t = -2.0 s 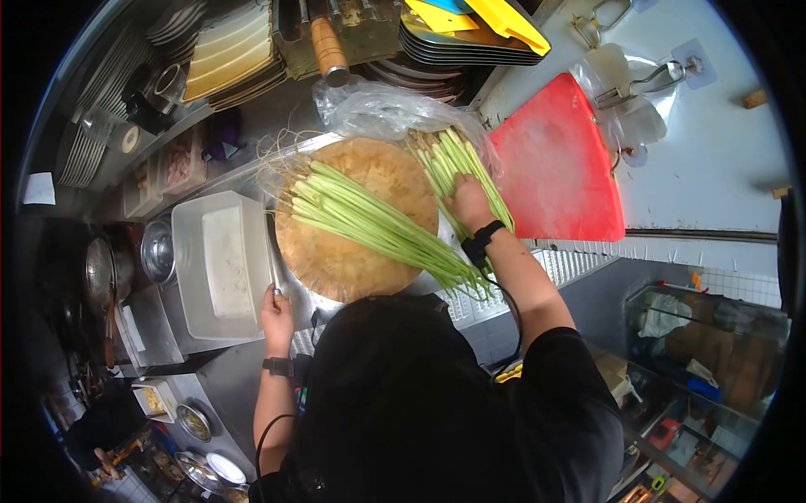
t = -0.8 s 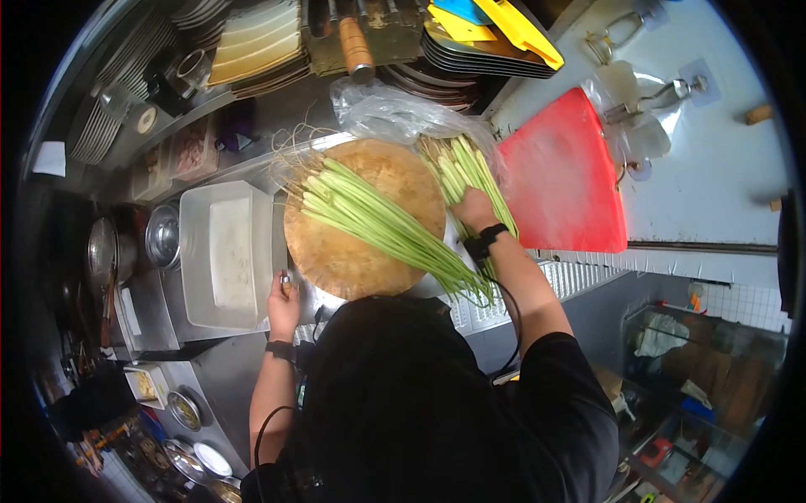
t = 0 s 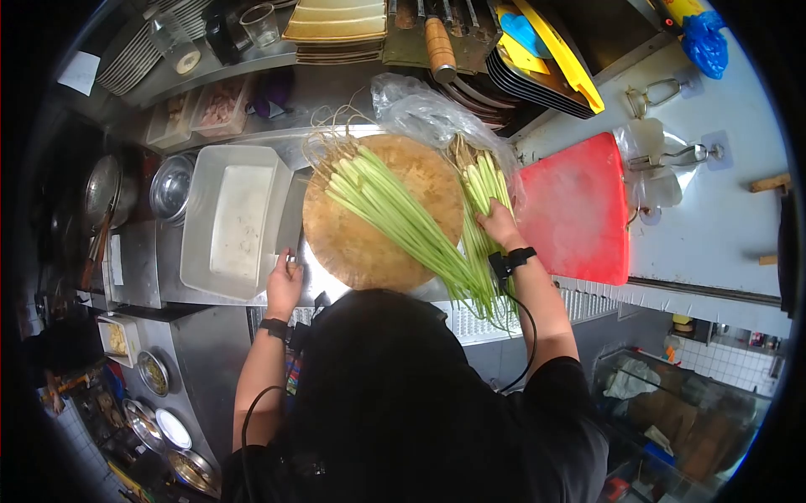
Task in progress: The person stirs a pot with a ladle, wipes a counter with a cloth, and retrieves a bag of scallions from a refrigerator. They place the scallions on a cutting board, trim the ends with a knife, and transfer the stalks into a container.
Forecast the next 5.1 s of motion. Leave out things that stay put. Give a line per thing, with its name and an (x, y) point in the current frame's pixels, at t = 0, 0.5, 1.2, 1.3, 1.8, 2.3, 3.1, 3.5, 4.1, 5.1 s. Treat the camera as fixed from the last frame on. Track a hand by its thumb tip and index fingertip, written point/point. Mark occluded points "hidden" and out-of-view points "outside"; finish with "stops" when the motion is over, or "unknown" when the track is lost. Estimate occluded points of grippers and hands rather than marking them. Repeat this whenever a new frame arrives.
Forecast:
large bunch of scallions: (401, 216) (401, 216) (401, 216) (401, 216) (395, 212) (402, 199) (399, 196) (403, 195) (393, 199) (401, 199)
small handful of scallions: (494, 207) (479, 210) (478, 215) (455, 197) (420, 188) hidden hidden hidden hidden hidden
left hand: (300, 268)/(289, 248) (299, 269)/(290, 251) (297, 269)/(288, 251) (299, 271)/(288, 252) (311, 242)/(308, 230) (331, 192)/(326, 180) (334, 198)/(327, 172) (335, 201)/(333, 175) (334, 198)/(319, 165) (332, 206)/(331, 184)
right hand: (476, 216)/(481, 209) (460, 217)/(471, 209) (474, 226)/(467, 213) (442, 206)/(438, 189) (410, 184)/(412, 166) (373, 222)/(371, 209) (383, 218)/(384, 198) (374, 219)/(380, 209) (401, 213)/(398, 194) (367, 228)/(369, 222)

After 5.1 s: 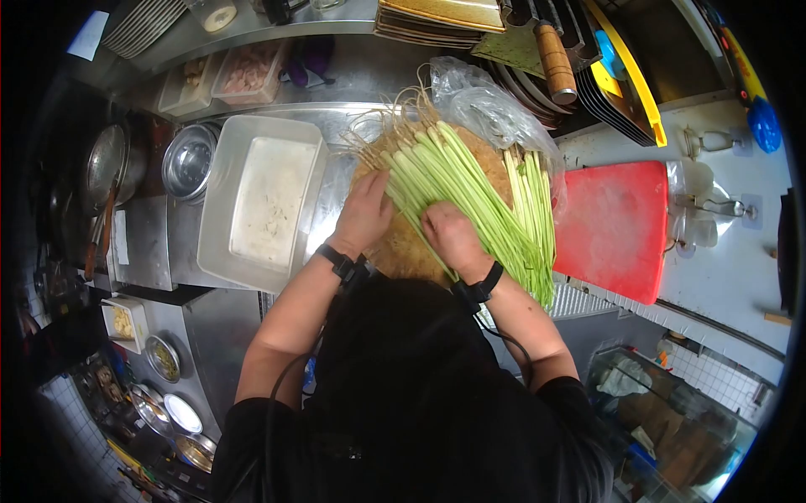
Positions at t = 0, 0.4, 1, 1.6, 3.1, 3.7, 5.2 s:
right hand: (425, 224)/(429, 219) (421, 206)/(422, 197) (430, 222)/(422, 207) (426, 202)/(422, 199) (432, 184)/(429, 176) (443, 182)/(445, 162) (451, 190)/(457, 178)

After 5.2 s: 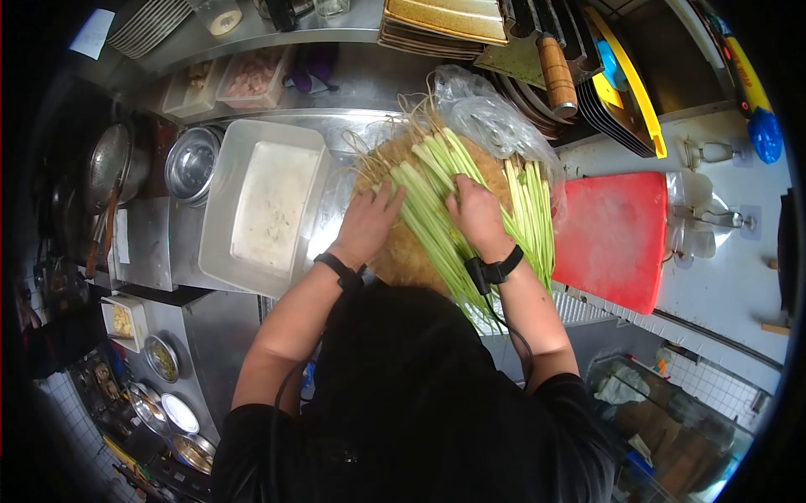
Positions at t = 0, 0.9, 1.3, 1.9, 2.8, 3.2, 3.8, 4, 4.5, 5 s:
left hand: (383, 216)/(401, 187) (391, 215)/(416, 187) (392, 215)/(415, 187) (392, 216)/(415, 187) (405, 201)/(431, 176) (408, 199)/(430, 176) (401, 204)/(420, 177) (399, 204)/(417, 177) (390, 208)/(407, 178) (389, 215)/(399, 185)
right hand: (452, 199)/(458, 188) (445, 194)/(449, 185) (445, 196)/(444, 189) (443, 201)/(439, 185) (452, 193)/(449, 187) (454, 186)/(456, 178) (456, 191)/(463, 184) (457, 189)/(463, 182) (477, 195)/(474, 180) (433, 214)/(432, 202)

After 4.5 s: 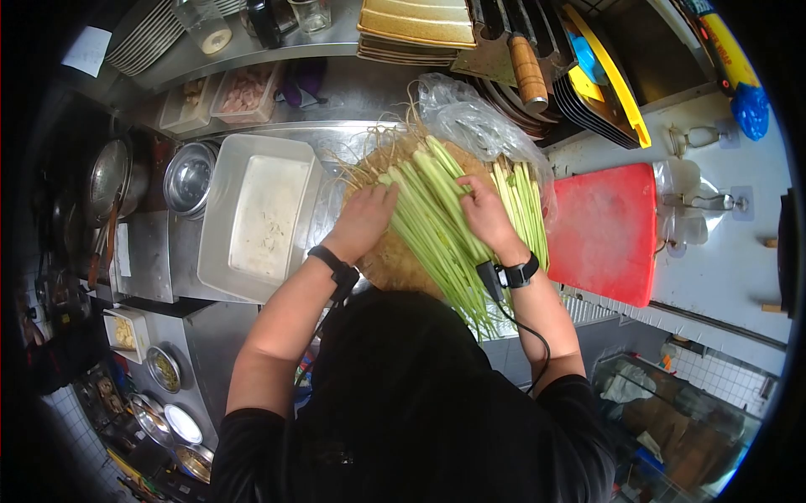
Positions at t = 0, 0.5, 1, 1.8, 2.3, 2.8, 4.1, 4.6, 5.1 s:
right hand: (463, 198)/(459, 183) (420, 218)/(419, 206) (442, 195)/(443, 195) (458, 190)/(459, 185) (454, 194)/(452, 190) (429, 191)/(429, 186) (436, 208)/(434, 192) (434, 211)/(431, 200) (473, 187)/(471, 165)

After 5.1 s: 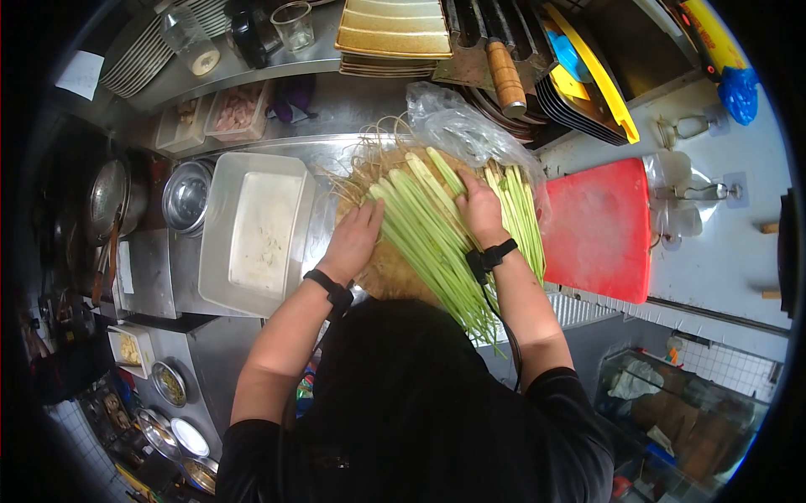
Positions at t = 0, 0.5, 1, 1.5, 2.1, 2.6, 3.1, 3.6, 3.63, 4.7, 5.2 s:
large bunch of scallions: (437, 229) (430, 232) (424, 235) (432, 237) (422, 239) (423, 238) (426, 232) (445, 228) stops
steel cleaver: (316, 231) (316, 231) (316, 231) (316, 231) (316, 231) (316, 231) (316, 231) (316, 231) (316, 231) (320, 283) (373, 198)
left hand: (369, 231)/(379, 200) (370, 232)/(380, 201) (373, 233)/(381, 201) (372, 233)/(380, 201) (369, 232)/(378, 202) (369, 232)/(378, 201) (372, 233)/(380, 201) (375, 236)/(379, 210) (364, 243)/(365, 223) (322, 351)/(310, 329) (348, 283)/(340, 255)
right hand: (464, 194)/(461, 171) (443, 200)/(441, 183) (437, 203)/(442, 192) (457, 195)/(455, 183) (421, 220)/(421, 204) (412, 226)/(426, 196) (402, 248)/(421, 199) (432, 242)/(441, 197) (432, 243)/(441, 197) (416, 235)/(440, 182) (408, 234)/(441, 183)

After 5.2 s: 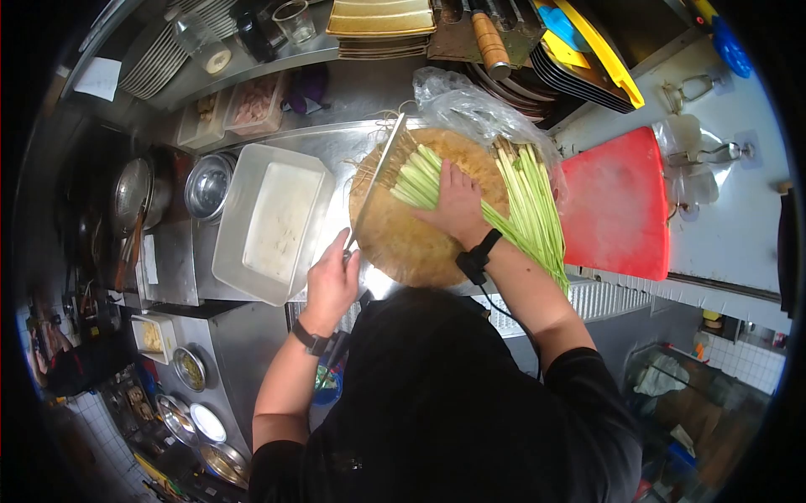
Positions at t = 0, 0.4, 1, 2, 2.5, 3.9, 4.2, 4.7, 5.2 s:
large bunch of scallions: (458, 204) (462, 201) (460, 199) (462, 197) (467, 204) (465, 202) (437, 191) (440, 197) (447, 203)
steel cleaver: (379, 174) (411, 166) (410, 162) (417, 147) (386, 154) (346, 155) (332, 175) (373, 159) (374, 161)
left hand: (356, 256)/(347, 228) (378, 238)/(385, 201) (369, 244)/(381, 201) (382, 222)/(391, 182) (349, 211)/(358, 173) (344, 197)/(340, 165) (332, 222)/(327, 190) (348, 229)/(350, 195) (346, 228)/(349, 192)
right hand: (419, 212)/(449, 160) (421, 210)/(449, 161) (423, 210)/(448, 162) (424, 210)/(445, 163) (422, 209)/(447, 162) (421, 210)/(445, 161) (398, 199)/(416, 152) (408, 196)/(439, 151) (432, 224)/(444, 174)

